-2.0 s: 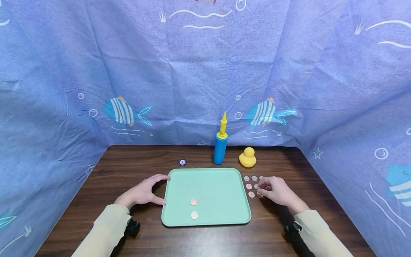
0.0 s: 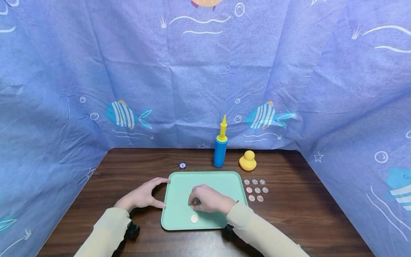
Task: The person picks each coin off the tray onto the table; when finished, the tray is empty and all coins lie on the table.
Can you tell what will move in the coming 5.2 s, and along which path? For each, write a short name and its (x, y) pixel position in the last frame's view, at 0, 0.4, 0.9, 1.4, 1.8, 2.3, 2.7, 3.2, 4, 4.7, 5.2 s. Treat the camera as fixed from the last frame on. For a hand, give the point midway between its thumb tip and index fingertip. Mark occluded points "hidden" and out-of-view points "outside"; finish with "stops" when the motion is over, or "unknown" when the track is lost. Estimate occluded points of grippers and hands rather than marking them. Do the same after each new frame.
copper coin: (193, 206) (193, 206) (193, 206) (195, 205) (198, 203) (212, 198) (228, 195) (247, 194) (268, 198) stops
right hand: (190, 208) (191, 209) (191, 208) (192, 208) (196, 207) (210, 201) (227, 198) (246, 197) (267, 200) stops

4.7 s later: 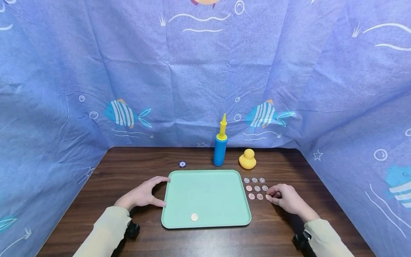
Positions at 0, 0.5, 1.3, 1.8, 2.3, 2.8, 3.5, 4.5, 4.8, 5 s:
right hand: (268, 199) (268, 198) (239, 191) (213, 199) (197, 212) (190, 219) (189, 218) (190, 218) (191, 218) (193, 217)

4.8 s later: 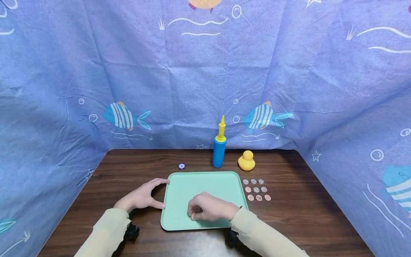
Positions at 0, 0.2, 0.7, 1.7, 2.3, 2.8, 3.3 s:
copper coin: (193, 216) (195, 215) (210, 206) (248, 199) (254, 205) stops
right hand: (190, 219) (193, 218) (208, 209) (247, 202) (254, 208) stops

